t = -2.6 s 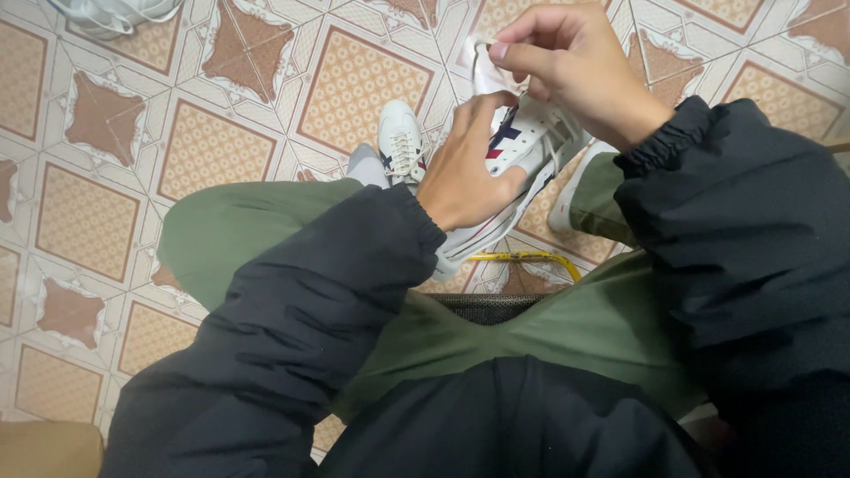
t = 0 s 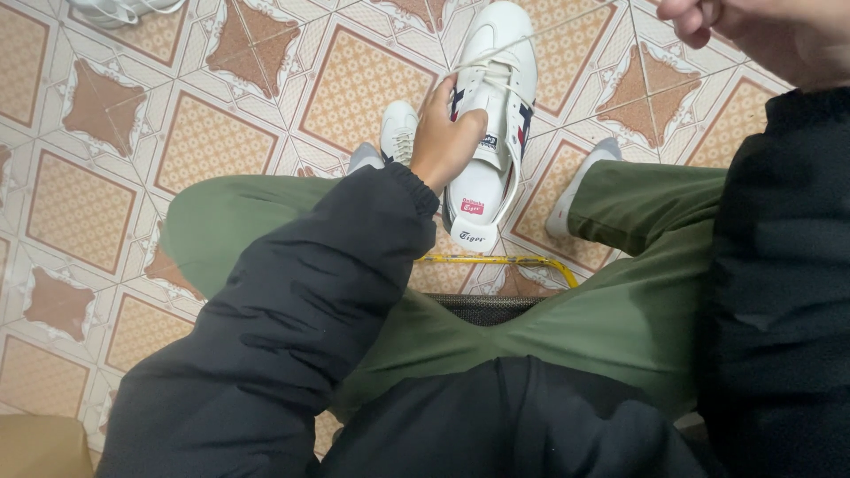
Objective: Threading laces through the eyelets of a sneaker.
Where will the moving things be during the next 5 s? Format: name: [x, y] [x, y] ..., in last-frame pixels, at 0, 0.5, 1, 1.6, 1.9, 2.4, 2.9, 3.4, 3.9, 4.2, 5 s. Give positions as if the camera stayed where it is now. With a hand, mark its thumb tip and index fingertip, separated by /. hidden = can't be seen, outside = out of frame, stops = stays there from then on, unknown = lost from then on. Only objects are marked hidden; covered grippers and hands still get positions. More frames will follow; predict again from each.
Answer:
white sneaker with navy and red stripes: [489, 125] [490, 128] [526, 163] [511, 150] stops
white shoelace: [497, 66] [500, 68] [549, 119] [528, 90] [527, 82] [530, 78] [532, 77] [531, 77] [532, 80] [530, 80] [526, 86]
left hand: [474, 119]/[455, 78] [479, 123]/[458, 82] [507, 164]/[515, 115] [487, 143]/[497, 107] [484, 138]/[493, 97] [484, 137]/[493, 95] [484, 139]/[493, 93] stops
right hand: outside/[679, 5] outside/[693, 2] [622, 13]/[600, 7] [558, 94]/[542, 70] [560, 90]/[541, 44] [566, 86]/[562, 35] [576, 86]/[566, 46] [581, 89]/[565, 57] [570, 101]/[565, 77] [567, 99]/[562, 79] [574, 100]/[545, 89]

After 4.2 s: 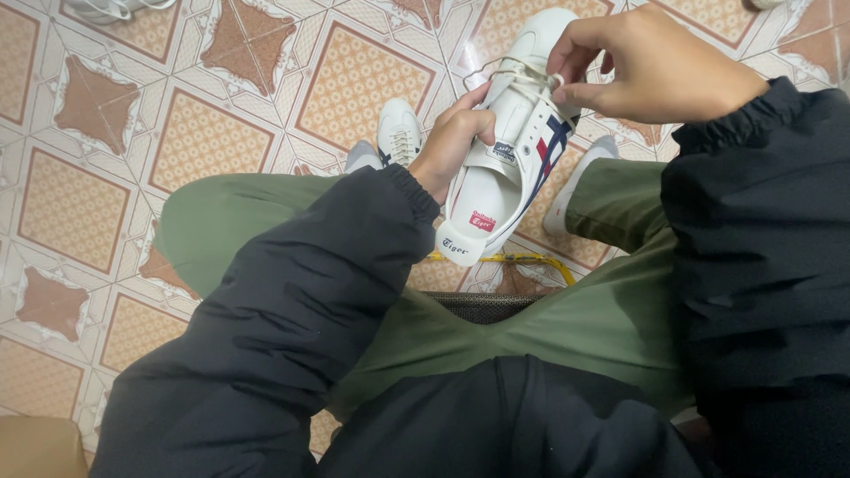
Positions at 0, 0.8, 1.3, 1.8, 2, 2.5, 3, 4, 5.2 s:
white sneaker with navy and red stripes: [511, 138] [511, 142] [511, 144] [514, 149] [515, 151] [516, 155] [517, 160] [505, 180] [494, 212]
white shoelace: [530, 76] [526, 82] [525, 84] [529, 90] [530, 91] [535, 97] [537, 103] [536, 133] [526, 172]
left hand: [485, 135]/[493, 88] [488, 141]/[493, 89] [487, 143]/[495, 94] [492, 145]/[498, 97] [493, 143]/[499, 99] [497, 148]/[505, 102] [499, 148]/[507, 103] [486, 165]/[516, 125] [498, 209]/[514, 175]
right hand: [567, 95]/[562, 74] [574, 96]/[545, 84] [588, 108]/[549, 97] [583, 105]/[556, 100] [581, 104]/[554, 103] [585, 118]/[567, 120] [587, 126]/[561, 121] [605, 164]/[555, 161] [562, 211]/[550, 213]

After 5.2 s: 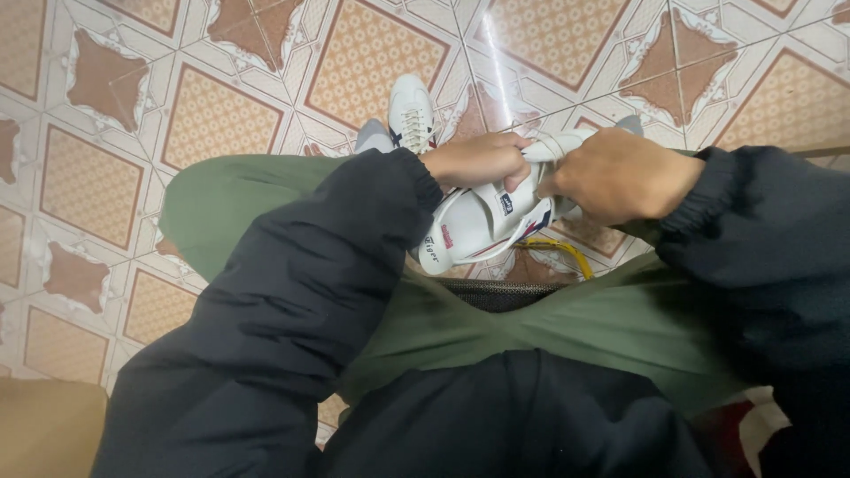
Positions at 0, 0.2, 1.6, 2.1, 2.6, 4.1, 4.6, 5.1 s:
white sneaker with navy and red stripes: [511, 197] [507, 198] [514, 190] [516, 210] [517, 225] [521, 227] [578, 189] [565, 129]
white shoelace: [547, 155] [545, 158] [557, 150] [557, 178] [558, 196] [553, 218] [565, 165] [583, 83]
left hand: [516, 194]/[534, 158] [515, 194]/[535, 166] [508, 179]/[524, 151] [516, 210]/[535, 170] [525, 228]/[542, 187] [532, 232]/[548, 188] [556, 207]/[606, 125] [535, 156]/[538, 56]
right hand: [584, 197]/[570, 199] [583, 197]/[573, 197] [598, 110]/[582, 104] unknown

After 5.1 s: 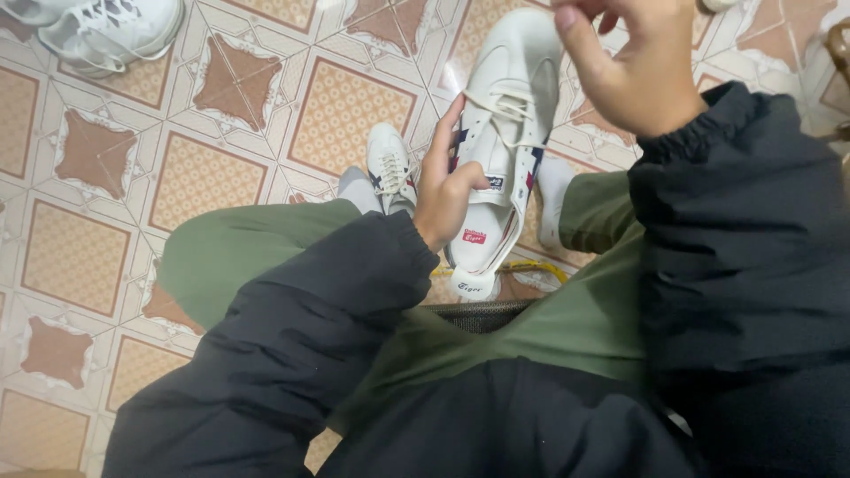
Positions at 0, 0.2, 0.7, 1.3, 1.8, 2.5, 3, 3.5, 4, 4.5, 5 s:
white sneaker with navy and red stripes: [498, 157] [484, 151] [469, 130] [461, 129] [460, 130] [460, 128] [463, 132] [457, 131] [456, 134] stops
white shoelace: [506, 117] [484, 112] [479, 103] [469, 109] [471, 108] [466, 104] [472, 104] [472, 101] [475, 106] [485, 105] [496, 108]
left hand: [476, 183]/[465, 98] [463, 174]/[445, 101] [460, 192]/[422, 90] [459, 204]/[410, 97] [456, 202]/[408, 94] [464, 195]/[414, 98] [465, 191]/[418, 98] [461, 190]/[416, 96] [460, 196]/[415, 100] [463, 198]/[416, 105] [464, 200]/[414, 109]
right hand: [559, 18]/[557, 14] [542, 49]/[538, 45] [510, 97]/[513, 87] [496, 108]/[509, 96] [503, 93]/[505, 88] [492, 97]/[498, 88] [508, 92]/[503, 87] [521, 88]/[505, 84] [508, 91]/[502, 81] [524, 88]/[539, 91] [532, 89]/[554, 101]

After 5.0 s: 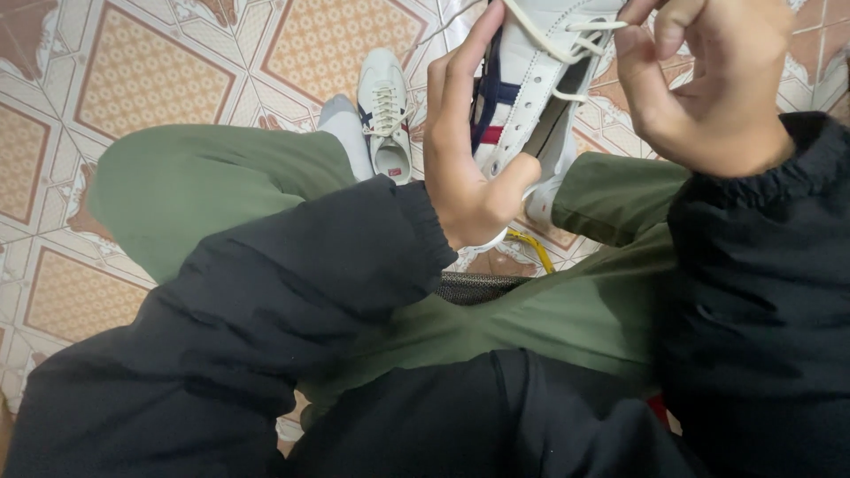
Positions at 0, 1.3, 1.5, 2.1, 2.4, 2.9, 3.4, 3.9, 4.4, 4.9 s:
white sneaker with navy and red stripes: [538, 77] [504, 54] [509, 56] [553, 47] [578, 19] [578, 10] [585, 18] [583, 39] [579, 34] [564, 58]
white shoelace: [578, 42] outside outside outside outside outside outside outside outside outside
left hand: [516, 160]/[496, 17] [492, 87]/outside [498, 77]/outside [551, 79]/outside [553, 83]/outside [554, 80]/outside [552, 88]/outside [550, 92]/outside [550, 81]/outside [545, 88]/outside
right hand: [631, 28]/[665, 52] outside outside outside outside [600, 7]/[618, 6] outside outside outside [620, 2]/outside

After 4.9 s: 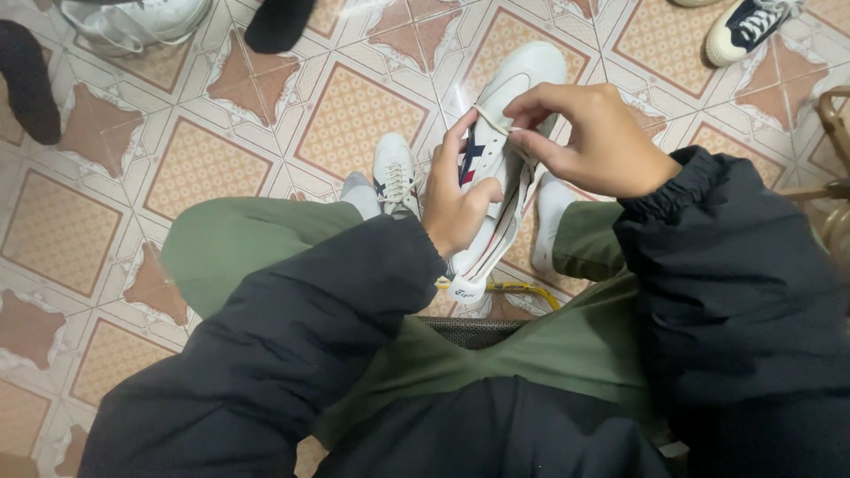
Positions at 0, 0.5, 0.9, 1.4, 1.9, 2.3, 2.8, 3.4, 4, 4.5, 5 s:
white sneaker with navy and red stripes: [502, 171] [499, 170] [493, 164] [510, 186] [513, 185] [537, 165] [529, 171] [512, 166] [506, 169] [499, 165] [496, 165]
white shoelace: [503, 126] [499, 123] [491, 114] [498, 126] [519, 130] [537, 120] [529, 125] [503, 115] [496, 120] stops
left hand: [491, 192]/[475, 115] [486, 186]/[476, 113] [479, 183]/[462, 108] [492, 193]/[476, 127] [500, 196]/[486, 127] [521, 172]/[518, 107] [510, 171]/[506, 119] [489, 183]/[481, 115] [482, 180]/[476, 121] [474, 169]/[468, 115] [470, 167]/[463, 112]
right hand: [523, 139]/[512, 114] [526, 124]/[517, 120] [515, 103]/[505, 87] [521, 113]/[510, 103] [545, 121]/[544, 114] [548, 135]/[547, 131] [535, 131]/[548, 123] [516, 134]/[511, 130] [508, 138]/[514, 141] [515, 143]/[521, 151] [530, 138]/[535, 150]

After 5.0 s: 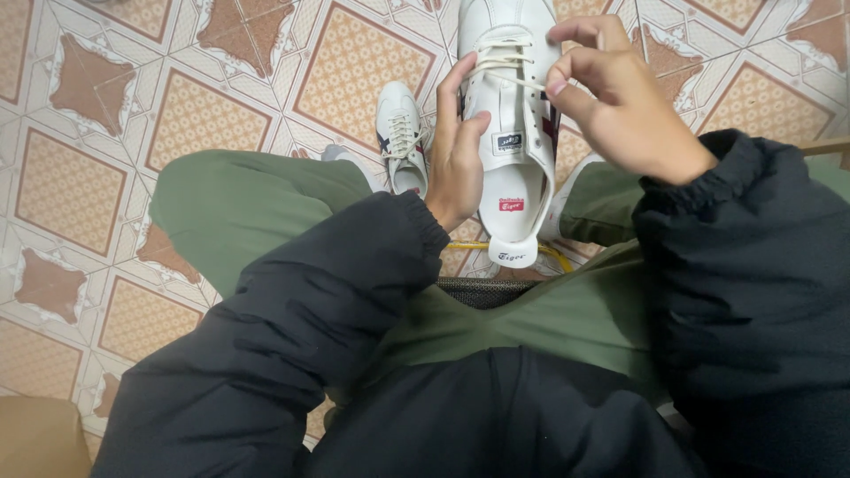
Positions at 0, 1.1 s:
left hand: [481, 122]/[474, 57] [494, 132]/[469, 66]
right hand: [551, 87]/[556, 102] [537, 110]/[540, 86]

